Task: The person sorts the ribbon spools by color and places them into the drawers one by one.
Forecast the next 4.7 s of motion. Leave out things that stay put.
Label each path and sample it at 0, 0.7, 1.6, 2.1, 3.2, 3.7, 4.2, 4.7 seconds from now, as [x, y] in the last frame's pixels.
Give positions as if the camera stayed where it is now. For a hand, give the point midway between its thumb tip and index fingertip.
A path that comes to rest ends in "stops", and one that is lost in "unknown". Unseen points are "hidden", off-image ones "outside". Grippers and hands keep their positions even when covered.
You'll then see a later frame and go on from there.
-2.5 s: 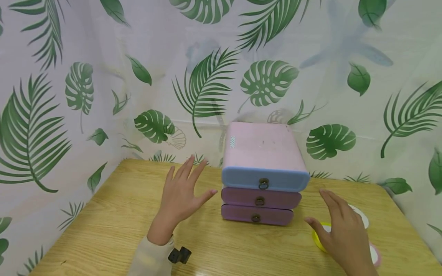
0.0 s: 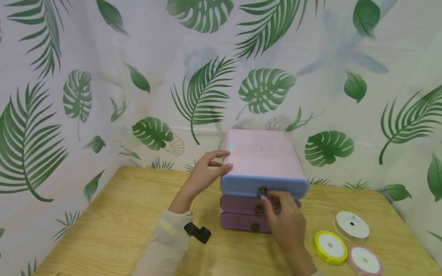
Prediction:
blue drawer: [264, 186] [264, 187] [267, 198] [267, 210] [269, 222] stops
right hand: [269, 192] [270, 192] [273, 207] [272, 223] [276, 241] [275, 245] [296, 238] [334, 233]

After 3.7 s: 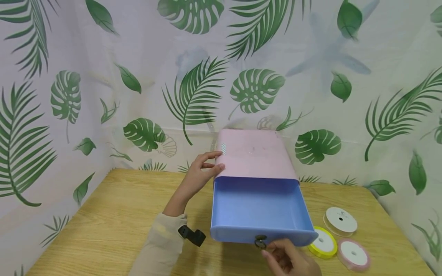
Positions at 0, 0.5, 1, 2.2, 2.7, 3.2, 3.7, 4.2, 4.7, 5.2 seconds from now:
yellow ribbon spool: [322, 242] [322, 242] [322, 242] [322, 242] [321, 241] [321, 240] [321, 240] [322, 238] [330, 226] [335, 205]
right hand: [268, 241] [287, 233] [323, 226] [321, 227] [318, 229] [315, 231] [314, 231] [316, 228] [322, 217] [327, 199]

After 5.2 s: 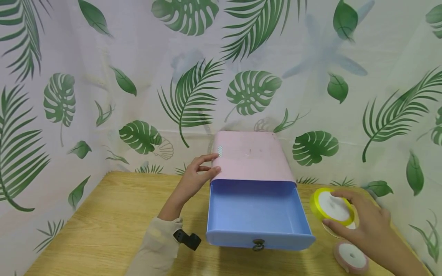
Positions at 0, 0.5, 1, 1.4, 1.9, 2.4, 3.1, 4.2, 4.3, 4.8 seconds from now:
yellow ribbon spool: [332, 207] [308, 200] [278, 204] [273, 205] [273, 220] stops
right hand: [324, 201] [302, 198] [275, 203] [270, 204] [274, 201] [283, 213] [274, 241] [267, 247] stops

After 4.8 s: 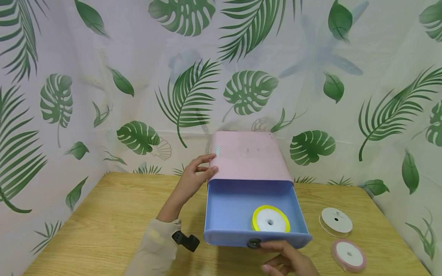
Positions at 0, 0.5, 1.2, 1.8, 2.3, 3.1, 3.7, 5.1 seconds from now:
blue drawer: [256, 223] [254, 222] [253, 214] [252, 201] [252, 197] [251, 189] stops
right hand: [265, 245] [263, 238] [261, 225] [258, 209] [257, 201] [256, 190] [256, 190] [254, 206]

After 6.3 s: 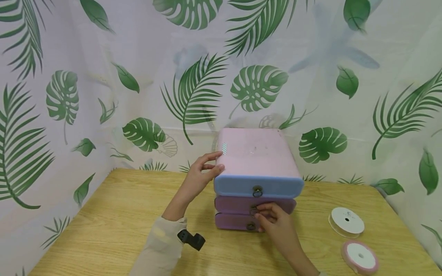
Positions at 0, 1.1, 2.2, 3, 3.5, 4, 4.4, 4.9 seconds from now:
purple drawer: [254, 205] [257, 219] [261, 234] [260, 236] stops
right hand: [260, 206] [261, 224] [267, 245] unknown

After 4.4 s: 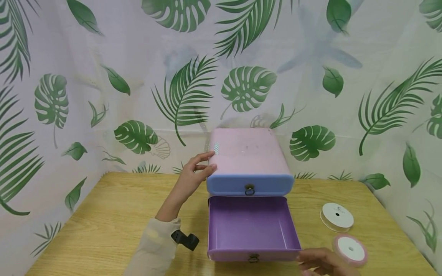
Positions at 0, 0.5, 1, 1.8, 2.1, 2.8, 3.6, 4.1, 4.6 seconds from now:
pink ribbon spool: [350, 249] [350, 249] [350, 249] [350, 248] [350, 248] [348, 249] [348, 236] [333, 221] [312, 217]
right hand: [302, 252] [345, 227] [351, 226] [342, 235] [341, 236] [338, 238] [337, 226] [322, 214] [302, 212]

